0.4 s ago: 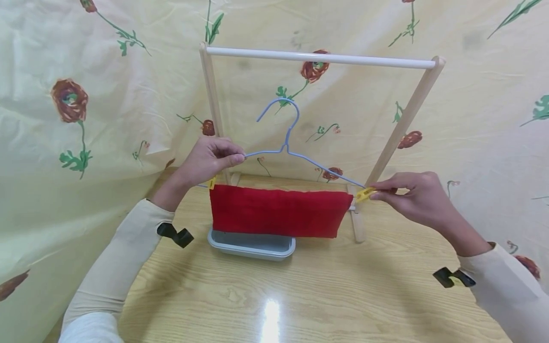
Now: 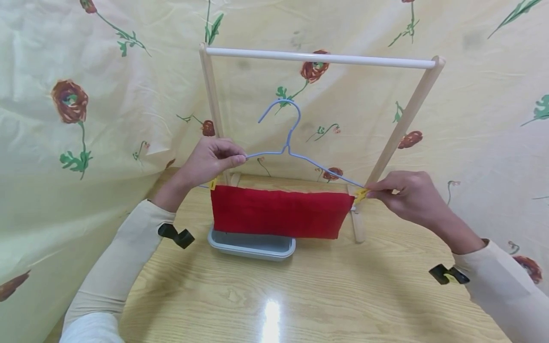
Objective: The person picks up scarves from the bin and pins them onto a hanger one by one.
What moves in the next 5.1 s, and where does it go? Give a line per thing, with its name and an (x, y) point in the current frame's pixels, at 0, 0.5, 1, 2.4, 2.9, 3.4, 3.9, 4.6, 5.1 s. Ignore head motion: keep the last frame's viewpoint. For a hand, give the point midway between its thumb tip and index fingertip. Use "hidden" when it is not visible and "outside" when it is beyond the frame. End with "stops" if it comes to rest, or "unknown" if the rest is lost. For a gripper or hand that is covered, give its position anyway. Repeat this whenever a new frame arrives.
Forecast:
blue wire hanger: (287, 152) (290, 154) (288, 152) (285, 151) (285, 152) (285, 153) (285, 153) (287, 147) (298, 135)
yellow clothespin: (213, 185) (215, 185) (213, 185) (214, 186) (214, 187) (215, 187) (214, 188) (215, 184) (217, 173)
left hand: (254, 160) (256, 162) (255, 162) (254, 162) (254, 162) (253, 163) (253, 164) (257, 159) (251, 147)
right hand: (373, 194) (371, 199) (367, 198) (375, 179) (347, 172) (328, 172) (326, 174) (329, 164) (339, 155)

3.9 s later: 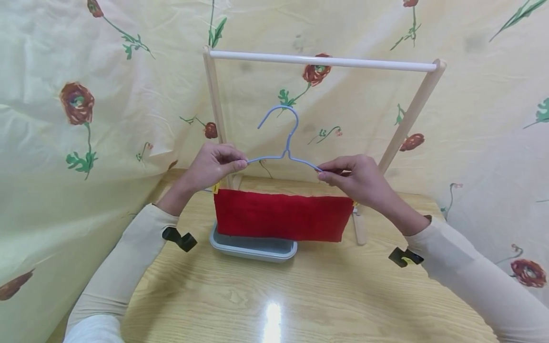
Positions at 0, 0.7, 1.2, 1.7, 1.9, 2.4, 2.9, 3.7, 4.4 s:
blue wire hanger: (287, 155) (288, 149) (299, 137) (312, 134) (317, 133) (332, 126) (347, 114) (368, 92) (365, 81)
red scarf: (283, 215) (285, 214) (290, 210) (300, 206) (305, 207) (315, 205) (327, 196) (348, 180) (346, 169)
yellow clothespin: hidden hidden hidden hidden hidden hidden (417, 191) (437, 176) (431, 164)
yellow clothespin: (216, 189) (217, 185) (219, 174) (231, 164) (235, 165) (244, 157) (257, 146) (281, 122) (283, 112)
left hand: (255, 165) (258, 161) (253, 149) (226, 133) (221, 134) (224, 140) (233, 144) (236, 147) (235, 149)
right hand: (328, 176) (330, 167) (340, 157) (354, 154) (360, 154) (375, 149) (391, 138) (412, 118) (404, 104)

